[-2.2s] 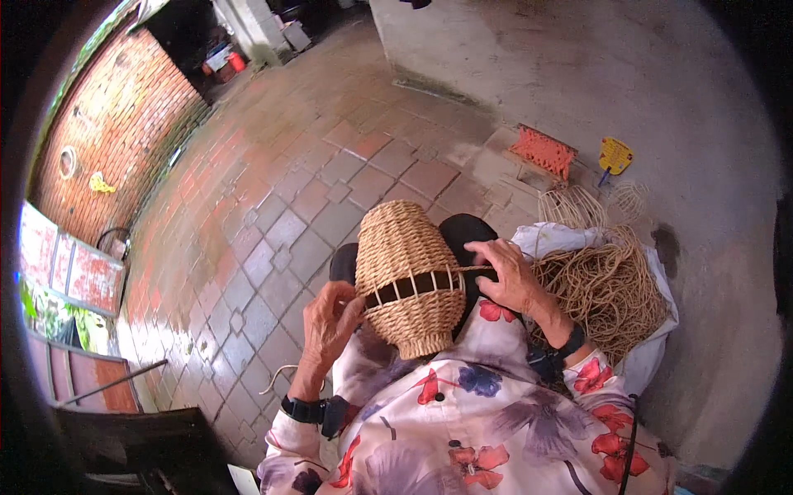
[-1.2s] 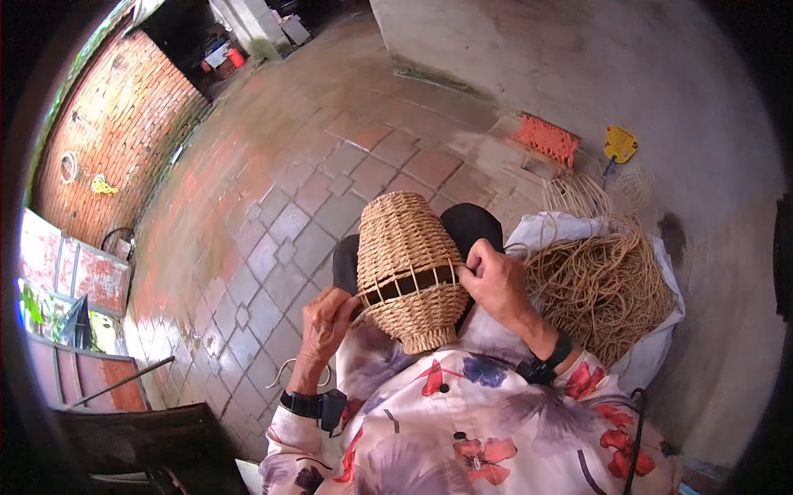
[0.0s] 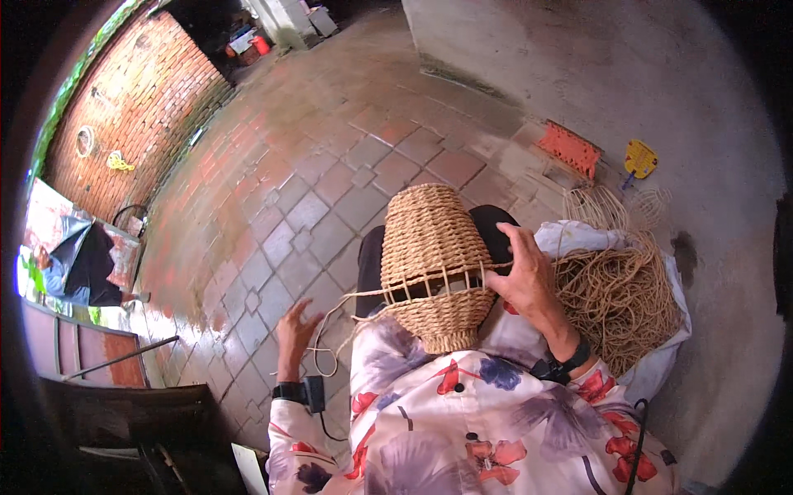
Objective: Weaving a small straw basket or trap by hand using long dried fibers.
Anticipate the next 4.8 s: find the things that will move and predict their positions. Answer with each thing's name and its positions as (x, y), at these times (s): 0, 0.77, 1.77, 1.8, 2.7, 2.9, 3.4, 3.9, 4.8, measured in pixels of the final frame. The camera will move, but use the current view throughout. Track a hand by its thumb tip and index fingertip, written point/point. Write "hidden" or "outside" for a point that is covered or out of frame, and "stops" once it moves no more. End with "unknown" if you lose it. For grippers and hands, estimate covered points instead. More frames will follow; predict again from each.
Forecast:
woven straw basket: (436, 267) (436, 265) (434, 262) (433, 262) (435, 264) (433, 264) (433, 264) (431, 267) (413, 272)
long straw weaving cord: (347, 297) (323, 299) (334, 301) (325, 303) (328, 314) (367, 306) (360, 288) (322, 340) (392, 287)
left hand: (316, 313)/(308, 302) (280, 310)/(274, 308) (295, 309)/(303, 315) (273, 308)/(282, 319) (268, 330)/(266, 332) (344, 310)/(345, 300) (325, 298)/(318, 300) (283, 360)/(279, 355) (383, 294)/(390, 295)
right hand: (488, 275)/(502, 227) (487, 271)/(496, 228) (487, 267)/(496, 234) (485, 267)/(495, 233) (482, 268)/(492, 235) (481, 268)/(490, 235) (484, 266)/(490, 235) (492, 252)/(492, 233) (455, 273)/(448, 266)

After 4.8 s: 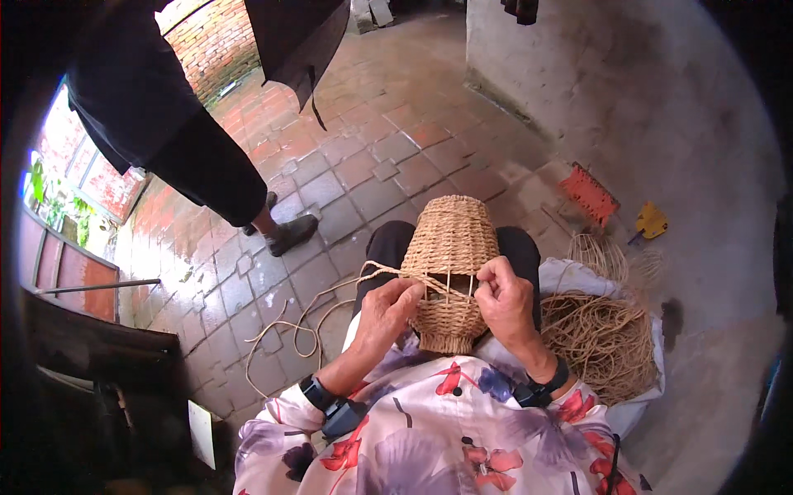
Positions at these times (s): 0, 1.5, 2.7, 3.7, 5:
long straw weaving cord: (428, 282) (433, 273) (427, 273) (517, 277) (472, 273)
left hand: (422, 287)/(421, 289) (381, 278)/(380, 282) (369, 284)/(367, 272) (401, 285)/(403, 275) (398, 279)/(398, 273)
right hand: (487, 283)/(485, 275) (490, 281)/(495, 276) (492, 289)/(497, 282) (606, 294)/(600, 301) (505, 255)/(509, 249)

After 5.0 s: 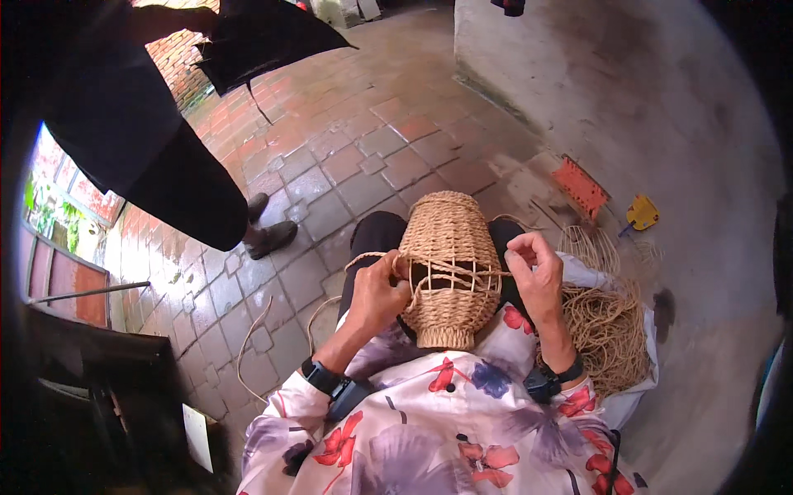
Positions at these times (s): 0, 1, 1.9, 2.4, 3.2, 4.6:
long straw weaving cord: (477, 271) (384, 284) (368, 283) (371, 279) (333, 282) (376, 259)
left hand: (401, 278)/(401, 272) (364, 291)/(364, 278) (336, 290)/(335, 285) (335, 283)/(334, 280) (272, 283)/(269, 282) (409, 299)/(410, 290)
right hand: (511, 253)/(514, 247) (440, 193)/(445, 198) (426, 202)/(434, 199) stops

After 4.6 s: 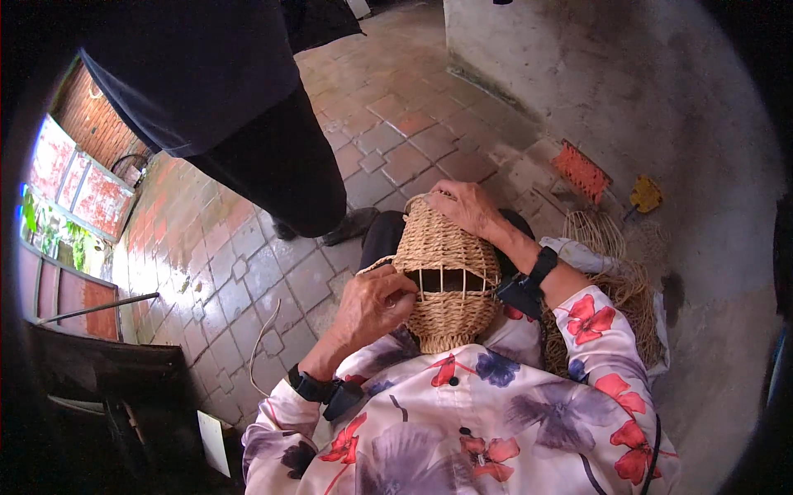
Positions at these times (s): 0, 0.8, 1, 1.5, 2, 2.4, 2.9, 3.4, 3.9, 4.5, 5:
woven straw basket: (447, 272) (443, 273) (451, 275) (460, 268) (457, 270) (458, 269) (460, 269) (461, 268) (463, 267) (453, 271) (468, 265)
long straw weaving cord: (378, 262) (387, 261) (404, 272) (410, 252) (471, 277) (462, 222) (473, 226) (481, 227) (500, 262) (427, 240) (473, 219)
left hand: (413, 300)/(413, 291) (379, 289)/(376, 250) (388, 276)/(387, 265) (359, 240)/(356, 235) (475, 231)/(486, 200) (465, 278)/(480, 248) (459, 278)/(476, 251) (460, 274)/(485, 249) (444, 270)/(458, 243) (380, 247)/(381, 229) (445, 219)/(450, 198)
right hand: (429, 200)/(436, 197) (420, 200)/(432, 197) (457, 188)/(456, 181) (493, 305)/(488, 278) (473, 321)/(477, 284) (500, 264)/(494, 245) (499, 274)/(501, 262) (503, 271)/(507, 262) (525, 262)/(531, 262) (500, 268)/(511, 254) (502, 238)/(488, 219)

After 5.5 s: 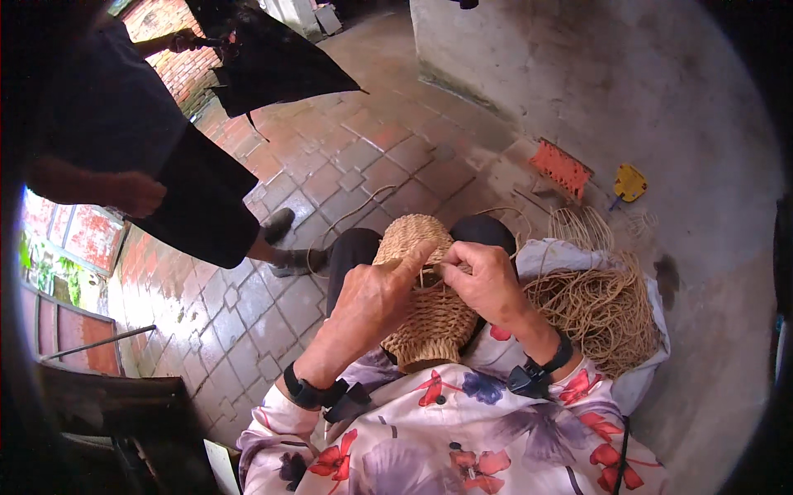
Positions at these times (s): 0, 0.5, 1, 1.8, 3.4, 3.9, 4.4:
woven straw basket: (425, 292) (402, 300) (406, 299) (419, 294) stops
long straw weaving cord: (434, 265) (370, 270) (386, 276) (435, 269) (390, 305) (352, 292) (381, 298)
left hand: (405, 290)/(429, 246) (341, 257)/(335, 229) (367, 296)/(369, 279) (386, 303)/(395, 274) (362, 307)/(362, 292) (309, 295)/(309, 293) (360, 308)/(360, 302)
right hand: (445, 268)/(450, 266) (389, 267)/(373, 252) (407, 273)/(414, 267) (421, 196)/(427, 195) (399, 214)/(422, 206) stops

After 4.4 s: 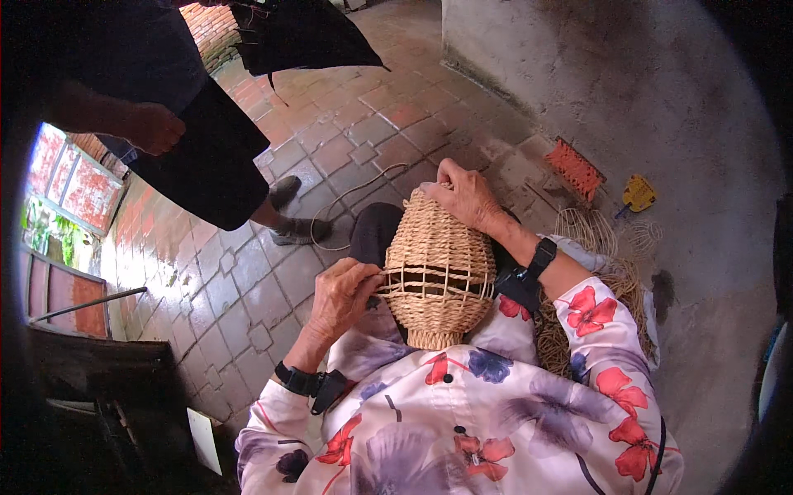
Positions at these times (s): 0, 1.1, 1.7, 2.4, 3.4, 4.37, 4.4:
long straw weaving cord: (394, 272) (319, 279) (395, 288) (353, 295) (264, 345) stops
left hand: (372, 280)/(372, 274) (256, 278)/(260, 283) (383, 289)/(380, 281) (332, 284)/(332, 271) (280, 295)/(276, 280) (391, 294)/(390, 285) (386, 290)/(388, 281)
right hand: (426, 189)/(447, 186) (426, 187)/(449, 186) (426, 186)/(449, 186) (424, 186)/(447, 185) (423, 186)/(430, 186) (434, 186)/(435, 191) (435, 186)/(436, 191)

